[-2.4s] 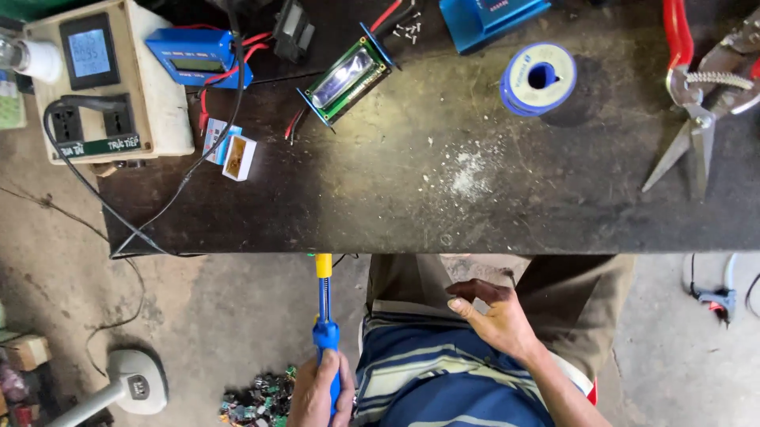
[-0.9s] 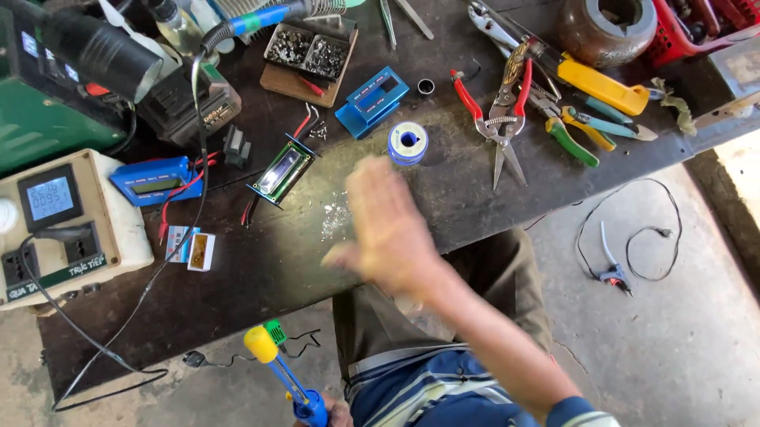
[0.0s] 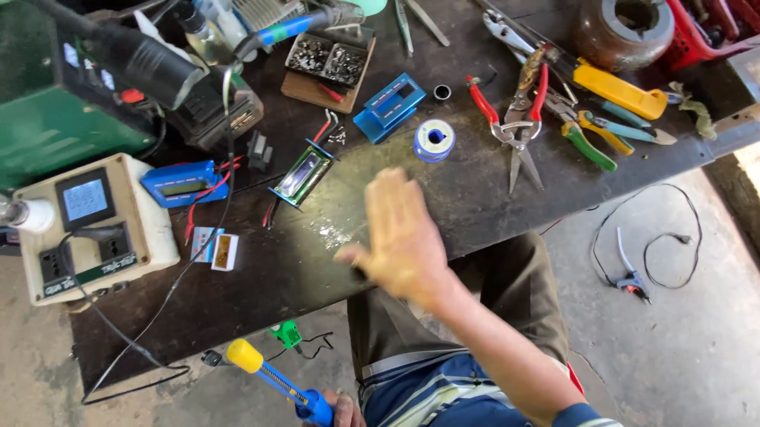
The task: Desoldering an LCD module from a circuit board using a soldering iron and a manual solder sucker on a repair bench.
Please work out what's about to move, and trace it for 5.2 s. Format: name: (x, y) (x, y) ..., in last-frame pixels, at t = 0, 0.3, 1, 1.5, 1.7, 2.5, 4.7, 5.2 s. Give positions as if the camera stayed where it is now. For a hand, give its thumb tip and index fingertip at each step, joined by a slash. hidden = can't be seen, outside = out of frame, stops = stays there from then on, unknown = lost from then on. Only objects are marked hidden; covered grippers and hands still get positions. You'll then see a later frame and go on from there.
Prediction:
blue and yellow solder sucker: (306, 402) (282, 421) (236, 406) (272, 393) (277, 390) (291, 380) hidden hidden
green LCD circuit board module: (303, 174) (303, 174) (303, 174) (303, 174) (330, 174) (404, 198) (403, 206) (403, 206)
blue-handled soldering iron: (283, 31) (283, 31) (283, 31) (283, 31) (283, 31) (283, 31) (405, 75) (391, 84)
pile of solder crumbs: (332, 235) (308, 249) stops
left hand: (311, 418)/(316, 411) outside/(301, 414) (279, 375)/(286, 392) (310, 366)/(320, 390) (317, 364)/(328, 387) (331, 359)/(336, 384) unknown
right hand: (337, 258)/(371, 185) (294, 288)/(309, 213) (282, 209)/(323, 133) (349, 202)/(372, 133) (315, 211)/(343, 134) (403, 225)/(385, 187) (383, 67)/(373, 65) (371, 85)/(358, 81)

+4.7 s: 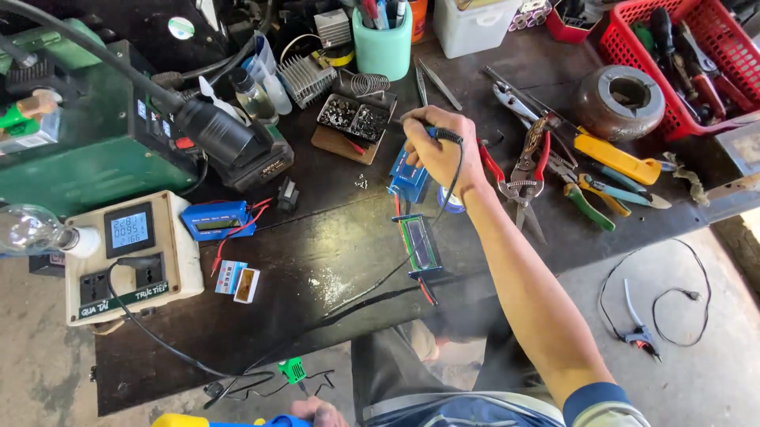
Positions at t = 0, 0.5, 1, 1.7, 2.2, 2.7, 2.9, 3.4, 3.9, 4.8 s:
blue and yellow solder sucker: hidden hidden (283, 423) (427, 236) (421, 262) (334, 324) (367, 280) (378, 242) (344, 241) (418, 240)
green LCD circuit board module: (418, 244) (418, 244) (418, 244) (442, 238) (447, 248) stops
blue-handled soldering iron: (427, 130) (415, 137) (423, 132) (560, 265) (553, 304) (531, 315) (522, 317) (514, 313) stops
right hand: (410, 125)/(401, 122) (398, 138)/(387, 135) (407, 133)/(406, 135) (548, 254)/(541, 249) (535, 293)/(544, 286) (513, 304)/(524, 299) (501, 308)/(512, 301) (500, 307)/(502, 300) stops

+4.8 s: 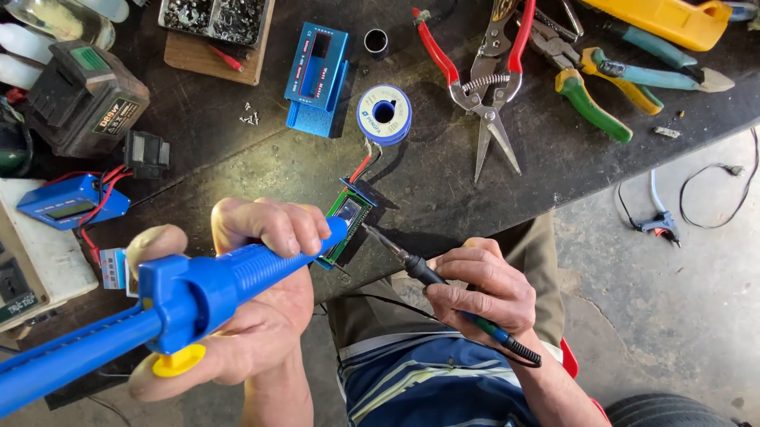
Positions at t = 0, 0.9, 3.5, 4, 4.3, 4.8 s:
blue and yellow solder sucker: (190, 299) (229, 282) (318, 403) (313, 358) (294, 409) (178, 412)
blue-handled soldering iron: (454, 300) (454, 298) (537, 261) (551, 270) (492, 298) (461, 296)
left hand: (136, 401)/(177, 242) (172, 354)/(222, 229) (354, 380)/(366, 389) (344, 360)/(343, 392) (346, 390)/(356, 389) (167, 396)/(184, 394)
right hand: (428, 296)/(429, 290) (428, 298)/(427, 290) (525, 258)/(536, 246) (532, 267)/(537, 254) (461, 287)/(480, 278) (425, 283)/(447, 283)

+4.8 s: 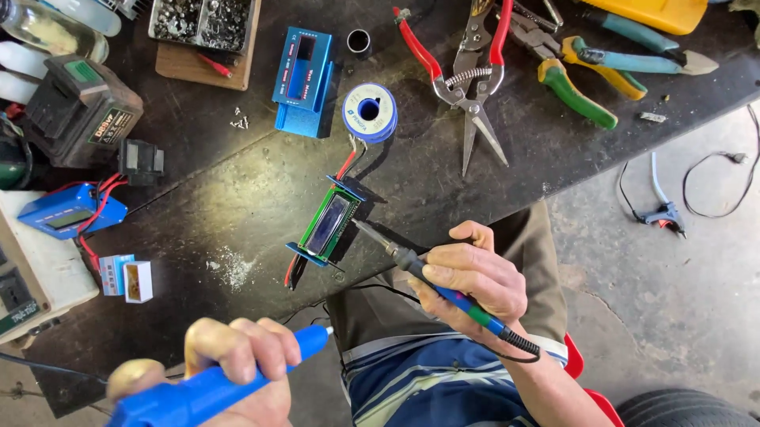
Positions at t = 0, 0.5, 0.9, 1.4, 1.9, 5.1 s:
blue and yellow solder sucker: (160, 409) (119, 361) (157, 321) (187, 284) (201, 275) (301, 412)
blue-handled soldering iron: (443, 289) (443, 286) (443, 286) (442, 286) (439, 288) (520, 269)
left hand: (151, 395)/(164, 391) (143, 413)/(200, 322) (150, 403)/(151, 265) (151, 382)/(186, 221) (154, 373)/(207, 215) (313, 414)/(325, 408)
right hand: (408, 279)/(428, 277) (412, 278)/(429, 269) (411, 281)/(428, 271) (410, 281)/(423, 272) (407, 285)/(417, 277) (509, 271)/(506, 253)

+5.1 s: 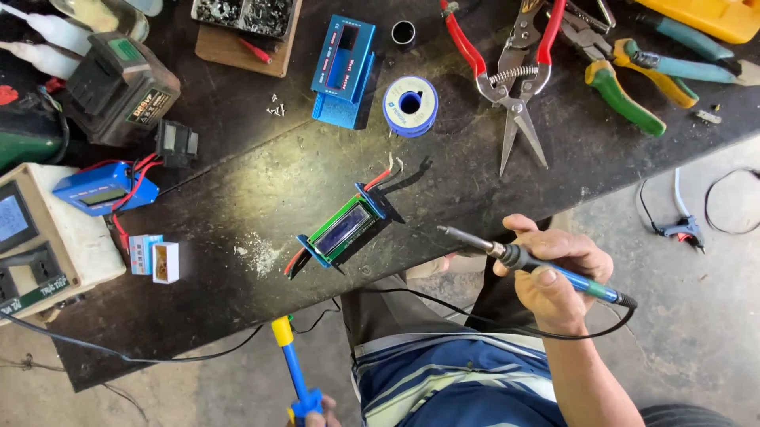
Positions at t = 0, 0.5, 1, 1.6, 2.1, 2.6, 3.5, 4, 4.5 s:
blue and yellow solder sucker: (306, 401) (289, 351) (299, 258) (335, 261) (246, 327) (185, 357) (109, 330) (137, 317) (141, 313)
green LCD circuit board module: (343, 229) (343, 229) (343, 229) (345, 241) (339, 255) stops
blue-handled soldering iron: (552, 272) (538, 275) (554, 287) (497, 251) (452, 223) (433, 225) stops
left hand: (319, 404)/(331, 399) (310, 347)/(319, 366) (348, 273)/(308, 238) (382, 264)/(306, 241) (283, 315)/(284, 296) (135, 372)/(191, 366) (131, 353)/(119, 289) (161, 321)/(136, 276) (157, 336)/(145, 273)
right hand: (540, 273)/(538, 254) (517, 270)/(523, 257) (531, 270)/(533, 267) (453, 252)/(471, 237) (421, 240)/(429, 218) (395, 240)/(399, 219) stops

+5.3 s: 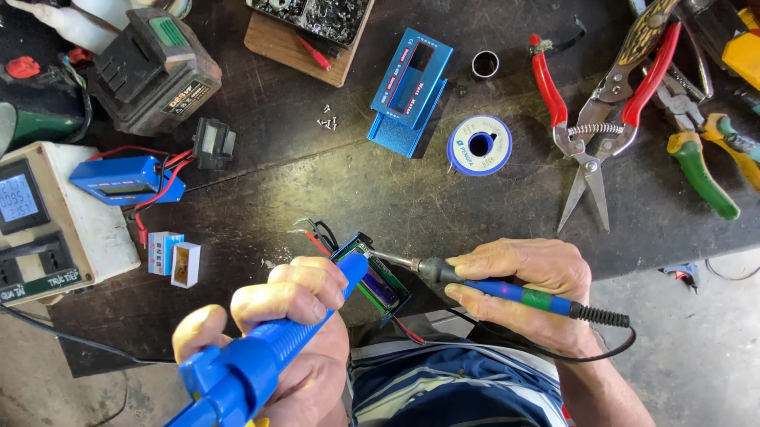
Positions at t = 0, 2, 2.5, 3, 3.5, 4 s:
blue and yellow solder sucker: (226, 382) hidden (305, 387) (287, 382) (312, 317) (314, 315)
blue-handled soldering iron: (493, 288) (522, 279) (502, 288) (478, 295) stops
right hand: (449, 294)/(454, 275) (487, 282)/(504, 262) (461, 298)/(475, 275) (439, 303)/(444, 283) stops

